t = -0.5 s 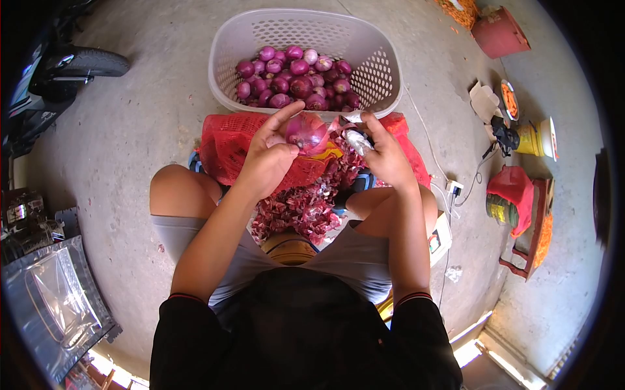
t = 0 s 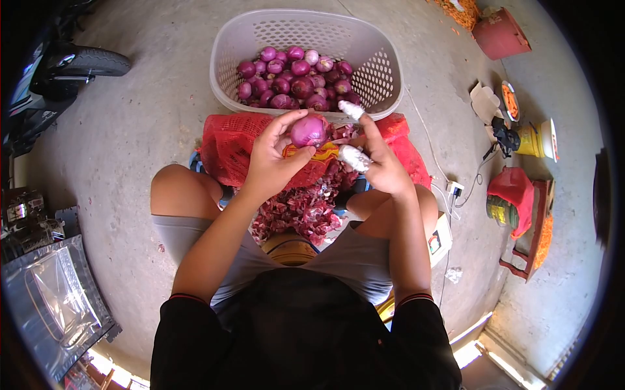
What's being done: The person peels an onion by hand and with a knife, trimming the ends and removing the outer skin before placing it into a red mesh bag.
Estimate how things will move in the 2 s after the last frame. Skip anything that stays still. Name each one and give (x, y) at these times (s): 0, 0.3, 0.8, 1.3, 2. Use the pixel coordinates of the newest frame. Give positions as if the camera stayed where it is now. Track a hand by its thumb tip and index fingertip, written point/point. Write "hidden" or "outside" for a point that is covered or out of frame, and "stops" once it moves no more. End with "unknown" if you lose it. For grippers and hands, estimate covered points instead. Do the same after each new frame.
red onion: (309, 132) (308, 132) (309, 139) (303, 140) (283, 138)
small knife: (344, 141) (339, 148) (339, 144) (348, 138) (332, 156)
left hand: (312, 147)/(304, 110) (310, 145)/(305, 111) (305, 150)/(306, 115) (284, 141)/(305, 113) (262, 120)/(292, 116)
right hand: (344, 154)/(349, 110) (335, 160)/(337, 122) (340, 158)/(335, 127) (359, 152)/(347, 124) (328, 170)/(333, 122)

